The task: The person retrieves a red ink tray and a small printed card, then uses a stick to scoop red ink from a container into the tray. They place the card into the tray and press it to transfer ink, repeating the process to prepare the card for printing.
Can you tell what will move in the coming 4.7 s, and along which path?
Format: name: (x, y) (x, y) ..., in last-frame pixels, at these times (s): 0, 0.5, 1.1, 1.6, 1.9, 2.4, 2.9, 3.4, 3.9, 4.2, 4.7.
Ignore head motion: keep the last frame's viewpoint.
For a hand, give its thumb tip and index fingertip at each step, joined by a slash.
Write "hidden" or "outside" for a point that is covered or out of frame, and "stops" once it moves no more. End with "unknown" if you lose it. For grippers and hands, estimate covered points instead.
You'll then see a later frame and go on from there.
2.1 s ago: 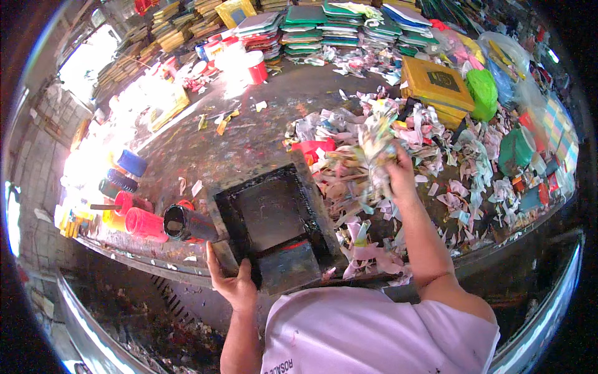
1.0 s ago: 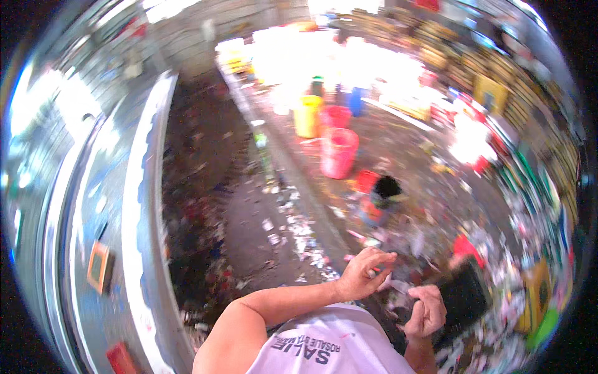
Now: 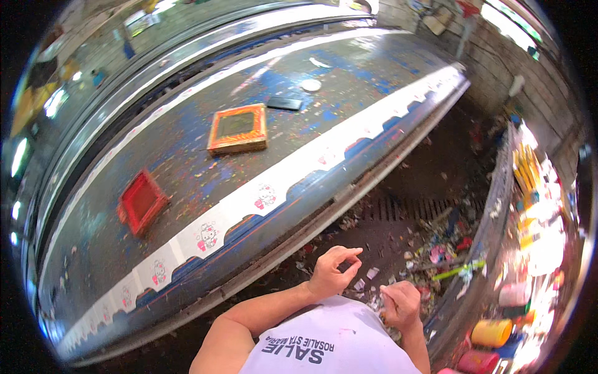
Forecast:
red ink-stained screen frame tray: (142, 202) (142, 202) (142, 202) (142, 203) (133, 158) (318, 140) (440, 183) (458, 152) (467, 123) (468, 100) (462, 82)
left hand: (357, 264)/(360, 250) (266, 237)/(244, 218) (131, 225)/(114, 233) (128, 216)/(120, 214) (112, 181)/(99, 181) (265, 140)/(239, 115) (418, 175)/(406, 145) (439, 130)/(443, 138) (450, 106)/(451, 113) (451, 89)/(448, 91) (451, 80)/(444, 80)
right hand: (385, 294)/(384, 291) (373, 245)/(370, 242) (341, 254)/(337, 250) (317, 269)/(314, 262) (314, 263)/(314, 258) (368, 229)/(366, 222) (467, 215)/(458, 207) (483, 171)/(473, 168) (490, 136)/(479, 135) (482, 110)/(473, 109) (467, 86)/(461, 85)

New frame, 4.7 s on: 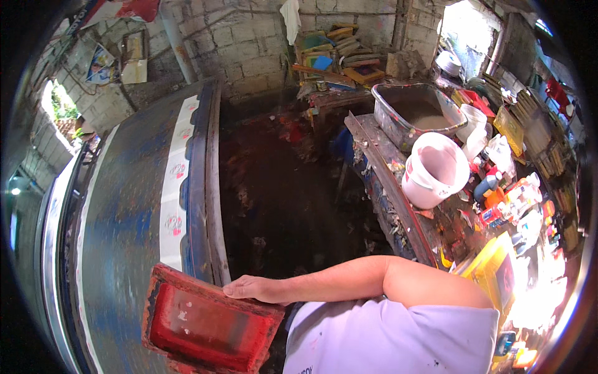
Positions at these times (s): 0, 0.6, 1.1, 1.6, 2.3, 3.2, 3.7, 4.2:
red ink-stained screen frame tray: (211, 323) (218, 159) (248, 92) (288, 67) (348, 62) (417, 63) (431, 66) (447, 65)
left hand: (200, 348)/(191, 328) (185, 185)/(185, 179) (244, 85)/(249, 87) (272, 62)/(280, 65) (322, 50)/(330, 51) (399, 53)/(403, 58) (423, 54)/(424, 60) (439, 52)/(437, 57)
right hand: (223, 292)/(215, 304) (245, 128)/(231, 136) (269, 74)/(259, 82) (312, 54)/(304, 61) (373, 56)/(365, 57) (436, 60)/(429, 62) (447, 66)/(440, 66) (464, 62)/(457, 62)

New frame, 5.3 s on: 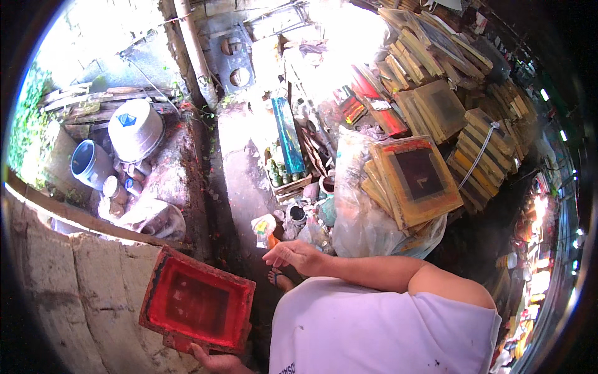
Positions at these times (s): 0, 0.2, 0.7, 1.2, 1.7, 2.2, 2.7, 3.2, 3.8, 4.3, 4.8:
red ink-stained screen frame tray: (198, 301) (188, 288) (174, 257) (164, 166) (196, 97) (225, 66) (234, 53) (234, 50) (226, 54) (236, 56) (236, 57)
small paint-streaked card: (344, 95) (344, 95) (344, 95) (344, 95) (344, 95) (344, 95) (344, 95) (344, 95) (344, 95) (347, 93) (357, 85)
left hand: (187, 343)/(186, 327) (178, 329)/(178, 320) (156, 291)/(160, 282) (146, 176)/(153, 176) (176, 91)/(184, 96) (202, 56)/(212, 62) (211, 47)/(220, 51) (210, 45)/(220, 48) (212, 44)/(221, 50) stops
right hand: (274, 249)/(266, 258) (262, 250)/(256, 253) (245, 235)/(240, 230) (240, 159)/(237, 157) (343, 115)/(351, 102) (372, 137)/(379, 134) (320, 96)/(323, 90) (295, 74)/(298, 69) (330, 101)/(335, 97) (345, 109)/(352, 104) (359, 101)/(360, 102)

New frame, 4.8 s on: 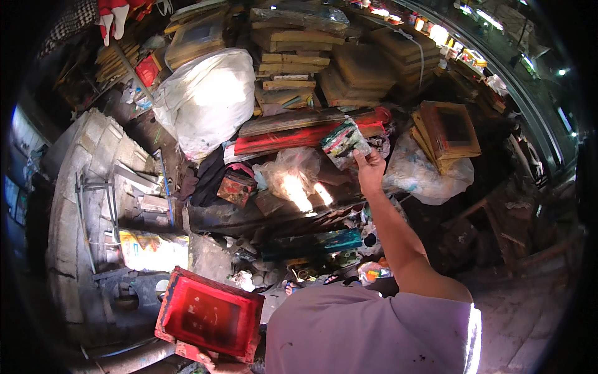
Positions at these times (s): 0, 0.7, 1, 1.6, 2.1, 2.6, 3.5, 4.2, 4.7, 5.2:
red ink-stained screen frame tray: (210, 315) (226, 245) (261, 229) (330, 227) (385, 238) (417, 232) (494, 182) (469, 142) (458, 134) (474, 108)
small paint-streaked card: (345, 142) (244, 255) (272, 255) (386, 246) (462, 272) (464, 297) (503, 241) (494, 173) (499, 147) (504, 148)
left hand: (195, 351)/(195, 331) (211, 291)/(208, 265) (234, 280)/(234, 246) (311, 273)/(301, 244) (366, 258)/(361, 231) (398, 245)/(393, 217) (490, 185)/(484, 172) (470, 151)/(458, 143) (461, 144)/(449, 138) (477, 104)/(467, 100)
right hand: (357, 150)/(355, 148) (279, 261)/(269, 256) (292, 278)/(277, 269) (386, 267)/(384, 259) (464, 278)/(466, 274) (466, 300)/(467, 299) (504, 246)/(503, 246) (495, 176)/(493, 176) (500, 149)/(498, 150) (505, 152)/(503, 152)

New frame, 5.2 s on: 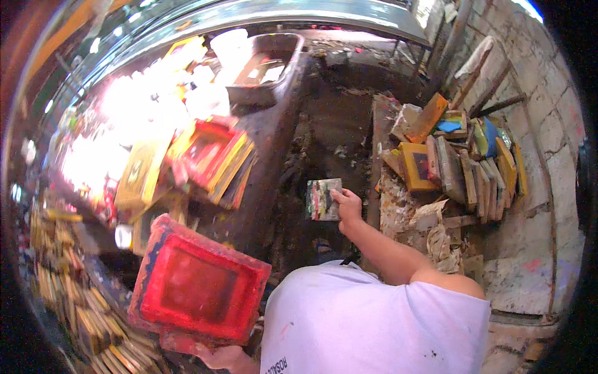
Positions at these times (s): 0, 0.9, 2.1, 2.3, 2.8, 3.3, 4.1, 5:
red ink-stained screen frame tray: (201, 283) (194, 192) (213, 49) (220, 50) (247, 34) (272, 28) (216, 33) (158, 56)
small paint-streaked card: (324, 199) (343, 154) (341, 62) (336, 53) (338, 41) (298, 22) (238, 19) (179, 36)
left hand: (190, 347)/(181, 331) (184, 215)/(182, 205) (230, 36)/(219, 44) (221, 32)/(211, 40) (251, 19)/(244, 28) (280, 30)/(271, 35) (219, 33)/(213, 38) (157, 57)/(155, 62)
right hand: (333, 190)/(331, 190) (351, 147)/(351, 147) (344, 60)/(344, 59) (338, 49)/(338, 50) (339, 39)/(338, 39) (300, 20)/(298, 19) (240, 18)/(239, 17) (180, 34)/(180, 34)

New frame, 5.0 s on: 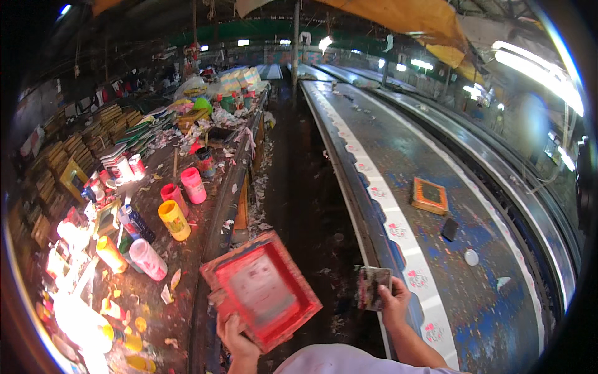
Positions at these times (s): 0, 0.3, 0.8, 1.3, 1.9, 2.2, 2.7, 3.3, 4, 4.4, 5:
red ink-stained screen frame tray: (262, 290) (281, 231) (260, 176) (267, 138) (244, 122) (240, 124) stops
small paint-streaked card: (374, 288) (368, 245) (321, 167) (322, 137) (292, 112) (271, 108) (256, 109) (245, 108) (251, 117) (251, 120) (231, 122)
bunch of pale blue-white rags: hidden hidden (224, 119) (224, 119) (224, 119) (224, 119) (224, 119) (224, 119) (219, 125) (241, 124) (237, 114)
left hand: (231, 318)/(226, 306) (255, 243)/(256, 235) (246, 182)/(246, 179) (253, 137)/(255, 137) (233, 122)/(233, 125) (228, 125)/(228, 128) (231, 125)/(224, 125) (246, 109)/(242, 105) (257, 114)/(253, 117) (259, 116)/(255, 121) (237, 122)/(229, 125)
right hand: (380, 287)/(382, 280) (373, 241)/(376, 238) (326, 165)/(327, 163) (325, 135)/(327, 134) (294, 110)/(294, 110) (274, 106)/(273, 105) (257, 107)/(256, 107) (246, 110)/(243, 108) (226, 130)/(219, 126) (245, 124)/(242, 125) (241, 113)/(238, 114)

